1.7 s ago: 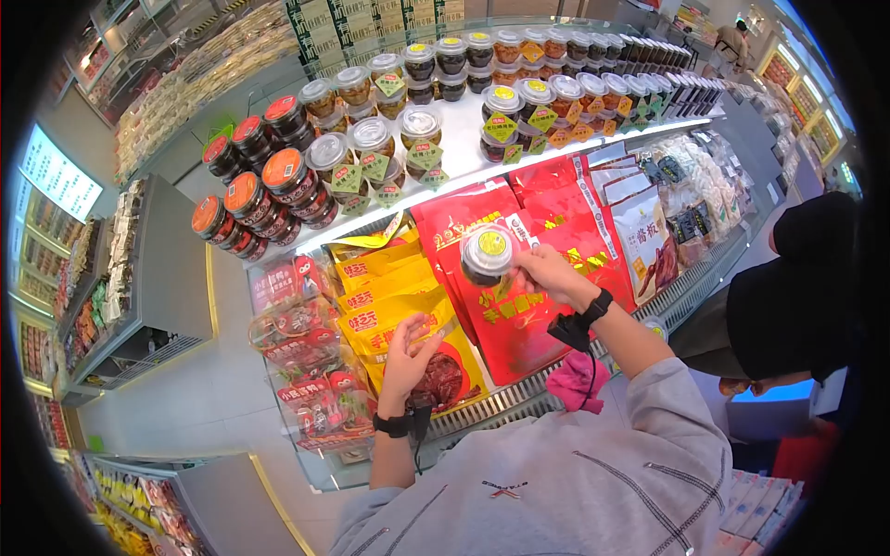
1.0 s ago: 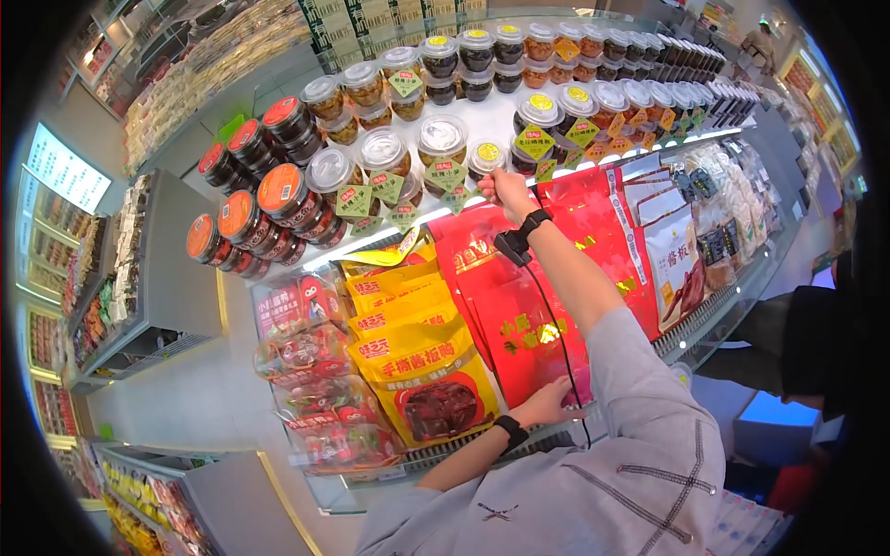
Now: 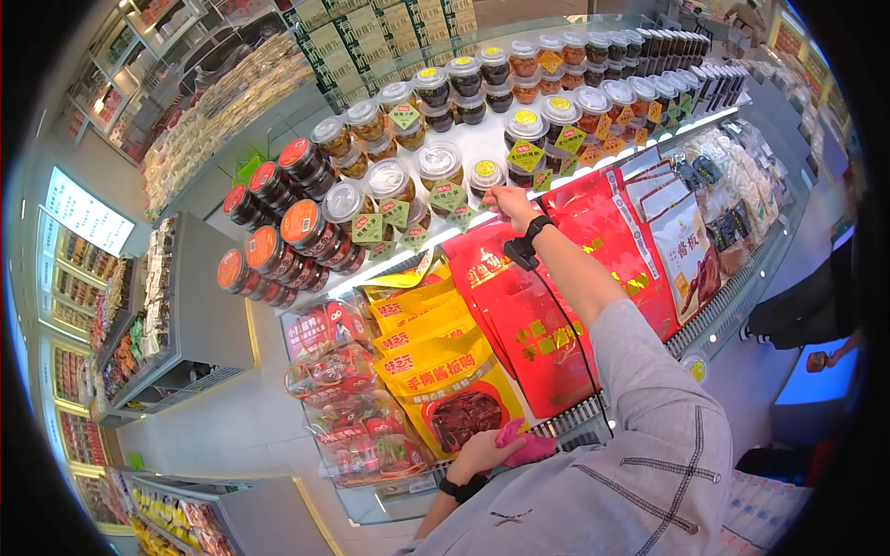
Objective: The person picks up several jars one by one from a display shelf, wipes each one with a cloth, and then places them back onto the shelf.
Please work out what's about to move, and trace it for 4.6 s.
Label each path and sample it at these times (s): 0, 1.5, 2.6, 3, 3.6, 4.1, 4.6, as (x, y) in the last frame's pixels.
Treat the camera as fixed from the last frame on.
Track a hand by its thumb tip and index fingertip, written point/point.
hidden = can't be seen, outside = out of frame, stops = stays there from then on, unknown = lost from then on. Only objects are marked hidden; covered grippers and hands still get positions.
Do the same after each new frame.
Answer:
small dark jar with yellow lid sticker: (693, 368) (695, 376) (486, 155) (480, 149) stops
right hand: (491, 188)/(486, 194) (700, 394)/(693, 403) (502, 159)/(499, 168) (492, 150)/(491, 160) (495, 149)/(492, 161) (497, 149)/(494, 159) (487, 154)/(487, 168)

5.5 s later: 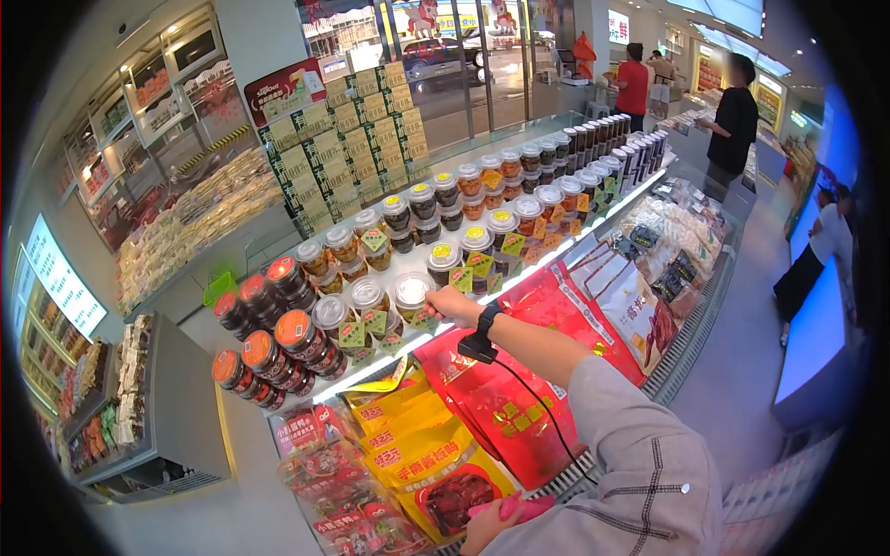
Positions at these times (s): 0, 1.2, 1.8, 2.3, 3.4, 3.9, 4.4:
pink cloth: (520, 509) (535, 520) (526, 514) (547, 531) (568, 513) stops
clear jar of yellowish pickles with silver lid and green tag: (413, 296) (567, 527) (562, 514) (584, 503) (602, 510) (610, 507) (630, 504)
left hand: (522, 509)/(514, 501) (516, 511)/(549, 501) (535, 513)/(551, 497) (545, 530)/(553, 504) (578, 508)/(588, 490) (568, 506)/(581, 487) (542, 495)/(575, 483)
right hand: (426, 297)/(428, 309) (595, 544)/(591, 555) (579, 538)/(602, 509) (571, 527)/(605, 485) (617, 530)/(625, 487) (647, 506)/(612, 483) (668, 501)/(631, 477)

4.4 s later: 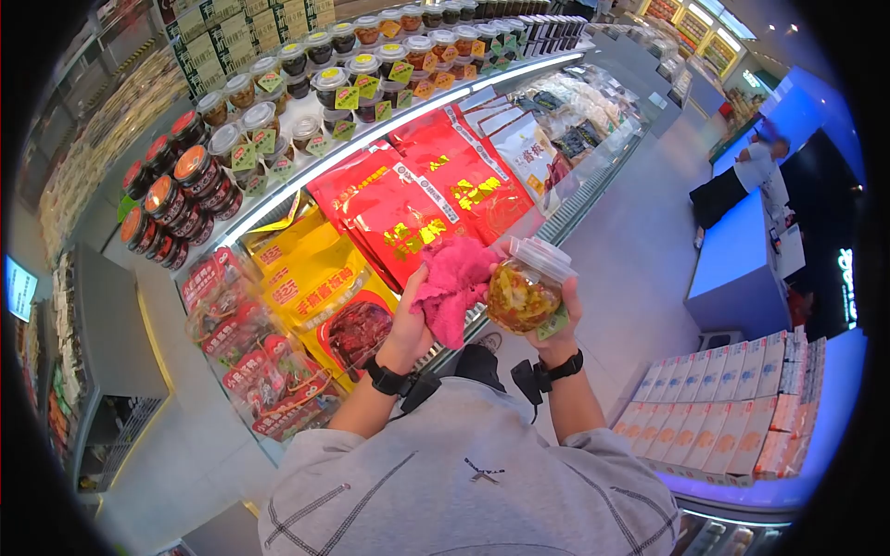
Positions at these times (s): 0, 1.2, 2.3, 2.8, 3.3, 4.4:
pink cloth: (453, 285) hidden (456, 312) (470, 303) (475, 291) (465, 291)
clear jar of yellowish pickles with silver lid and green tag: (528, 288) (445, 286) (425, 277) (444, 283) (436, 269) (431, 268)
left hand: (421, 261)/(458, 254) (412, 266)/(448, 264) (435, 284)/(414, 254) (461, 302)/(431, 262) (454, 284)/(422, 252) (464, 280)/(430, 248)
right hand: (571, 276)/(522, 251) (452, 279)/(465, 248) (475, 297)/(473, 275) (486, 277)/(473, 265) (472, 300)/(492, 272) (471, 298)/(487, 268)

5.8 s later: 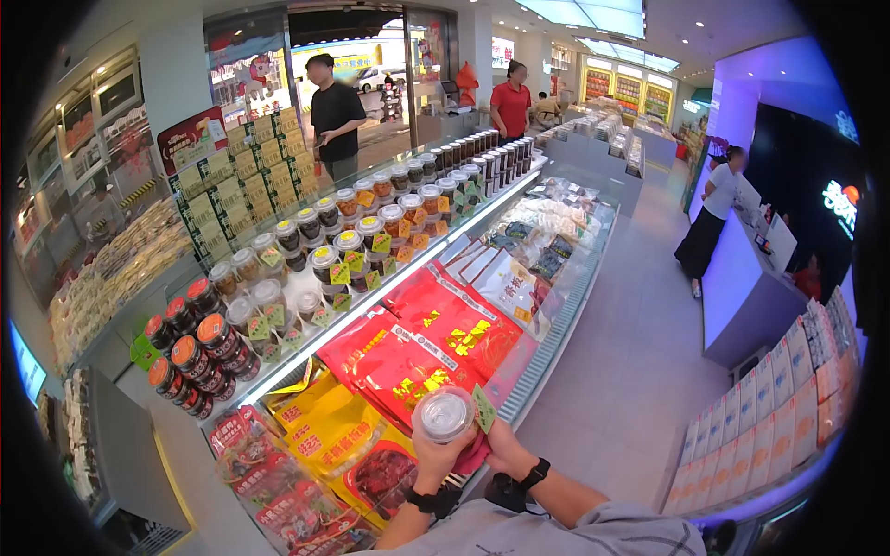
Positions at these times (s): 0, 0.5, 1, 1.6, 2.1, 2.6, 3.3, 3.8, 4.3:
pink cloth: (470, 448) (474, 441) (468, 441) (480, 433) (485, 441) (513, 461) (514, 473) (513, 459) (533, 401)
clear jar of yellowish pickles with silver lid and green tag: (445, 418) (437, 420) (430, 412) (451, 417) (442, 417) (463, 440) (474, 453) (476, 437) (521, 369)
left hand: (475, 432)/(434, 399) (471, 427)/(423, 405) (464, 418)/(416, 398) (479, 435)/(436, 400) (474, 434)/(431, 397) (480, 462)/(462, 415) (479, 476)/(476, 432) (480, 461)/(475, 419) (344, 357)/(341, 354)
right hand: (477, 408)/(459, 405) (485, 408)/(473, 396) (472, 425)/(464, 412) (478, 400)/(453, 402) (495, 422)/(480, 423) (512, 427)/(504, 435) (500, 448)/(504, 458) (501, 435)/(506, 443) (537, 375)/(533, 387)

